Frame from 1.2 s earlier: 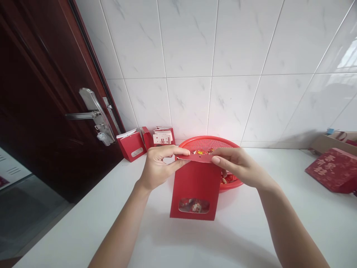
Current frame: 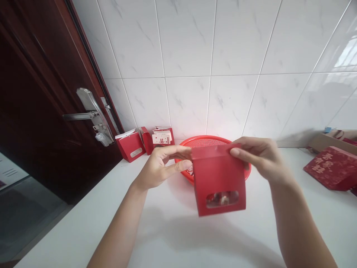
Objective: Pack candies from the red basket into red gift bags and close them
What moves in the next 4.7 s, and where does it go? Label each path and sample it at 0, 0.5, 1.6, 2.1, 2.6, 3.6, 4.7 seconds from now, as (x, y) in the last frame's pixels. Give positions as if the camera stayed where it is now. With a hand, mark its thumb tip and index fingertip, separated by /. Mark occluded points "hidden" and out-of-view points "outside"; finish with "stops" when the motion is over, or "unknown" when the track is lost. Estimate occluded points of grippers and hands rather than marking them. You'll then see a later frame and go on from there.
red gift bag with window: (219, 181) (268, 145) (315, 169) (319, 170) (324, 169) stops
red gift bag with window: (131, 146) (131, 146) (131, 146) (131, 146) (131, 146) hidden (201, 203)
left hand: (192, 162)/(195, 154) (189, 161)/(192, 158) (184, 165)/(188, 163) (185, 164)/(189, 163) (173, 149)/(176, 147) unknown
right hand: (231, 149)/(229, 154) (283, 138)/(287, 140) (329, 155)/(338, 160) (335, 149)/(342, 163) (296, 163)/(301, 159) (220, 215)/(208, 214) (223, 200)/(216, 200)

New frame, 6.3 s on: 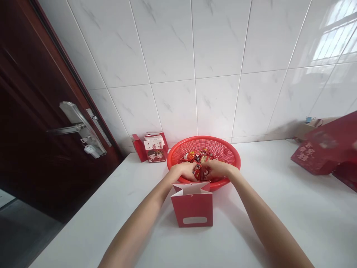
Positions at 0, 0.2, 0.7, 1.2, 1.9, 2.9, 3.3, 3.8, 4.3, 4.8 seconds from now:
right hand: (209, 179)/(204, 175) (211, 172)/(206, 172) (209, 174)/(206, 170) (208, 162)/(200, 158) (206, 156)/(204, 157) (207, 154)/(205, 155) (207, 153)/(204, 154) (201, 155)/(201, 155) (210, 161)/(200, 156) (210, 148)/(208, 150)

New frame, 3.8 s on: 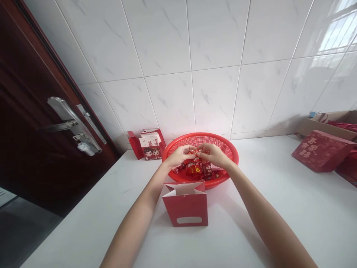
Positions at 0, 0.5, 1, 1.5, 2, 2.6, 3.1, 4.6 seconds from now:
handful of red wrapped candies: (192, 152) (190, 153) (187, 152) (188, 142) (192, 146) (194, 146) (195, 148) (179, 142)
left hand: (198, 157)/(198, 152) (193, 154)/(192, 150) (187, 150)/(187, 150) (182, 138)/(185, 140) (197, 154)/(195, 143) (192, 145)/(194, 144) (195, 150)/(196, 146) (184, 146)/(180, 144)
right hand: (197, 153)/(197, 152) (207, 159)/(196, 153) (206, 145)/(204, 147) (200, 149)/(199, 150) (198, 146)/(200, 138) (197, 150)/(198, 141) (196, 151)/(199, 147) (187, 163)/(181, 157)

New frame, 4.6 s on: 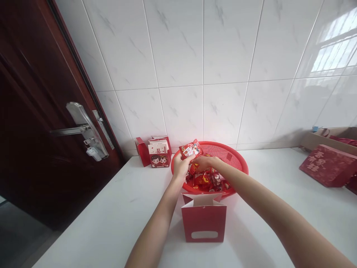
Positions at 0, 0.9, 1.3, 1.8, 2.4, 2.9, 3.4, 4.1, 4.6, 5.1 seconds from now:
handful of red wrapped candies: (191, 150) (189, 148) (189, 148) (189, 148) (188, 146) (198, 152) stops
cream and red candy packet: hidden hidden hidden hidden (209, 157) (211, 160) (211, 162) (210, 167) stops
left hand: (196, 154)/(192, 152) (194, 153)/(190, 152) (194, 152)/(190, 151) (195, 153)/(191, 150) (192, 150)/(190, 149) (202, 158)/(200, 153) (207, 158)/(205, 154) (208, 161)/(206, 156) stops
right hand: (197, 172)/(190, 166) (193, 175)/(193, 174) (192, 170)/(189, 165) (194, 171)/(189, 169) (209, 155)/(210, 154) (211, 157)/(213, 158) (209, 158)/(210, 158) (209, 162)/(210, 162) stops

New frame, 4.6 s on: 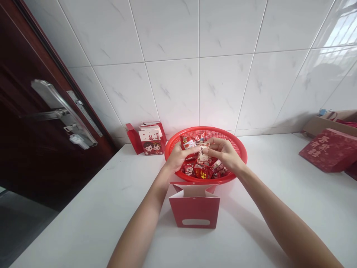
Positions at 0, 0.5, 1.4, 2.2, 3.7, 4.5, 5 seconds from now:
handful of red wrapped candies: (191, 142) (190, 142) (182, 137) (178, 134) (188, 138) (204, 162) (196, 173)
cream and red candy packet: (204, 155) (202, 154) (220, 156) (220, 165) (220, 165) hidden hidden
dark red wrapped candy: hidden hidden hidden (200, 151) (213, 132) (236, 142) (221, 161)
left hand: (202, 149)/(200, 142) (201, 148)/(199, 142) (188, 135)/(185, 135) (179, 128)/(183, 136) (195, 137)/(195, 136) (174, 206)/(170, 213) (183, 182)/(168, 186)
right hand: (202, 150)/(204, 150) (201, 149)/(203, 149) (221, 150)/(221, 155) (207, 157)/(195, 148) (207, 133)/(208, 132) (223, 154)/(223, 138) (214, 162)/(207, 158)

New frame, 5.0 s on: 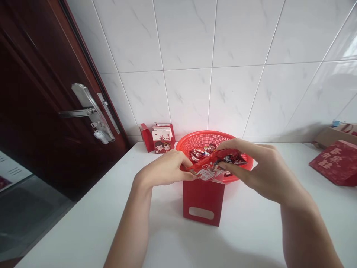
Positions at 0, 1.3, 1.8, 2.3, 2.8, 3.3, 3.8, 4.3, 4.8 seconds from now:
handful of red wrapped candies: (208, 168) (195, 176) (200, 176) (187, 171) (191, 169) (192, 168) (204, 179) hidden hidden
dark red wrapped candy: (230, 159) hidden (204, 176) hidden hidden hidden hidden hidden hidden
left hand: (194, 177)/(181, 179) (196, 190)/(198, 182) (197, 190)/(198, 178) (201, 191)/(198, 178) (196, 187)/(203, 167) (196, 185)/(207, 157) (194, 181)/(202, 163) (192, 182)/(201, 166) (197, 197)/(204, 179)
right hand: (224, 160)/(217, 156) (206, 176)/(199, 179) (205, 182)/(194, 174) (203, 181)/(199, 186) (192, 168)/(195, 174) (194, 174)/(200, 177) (213, 180)/(210, 185) (207, 181)/(197, 189) (218, 182)/(212, 181)

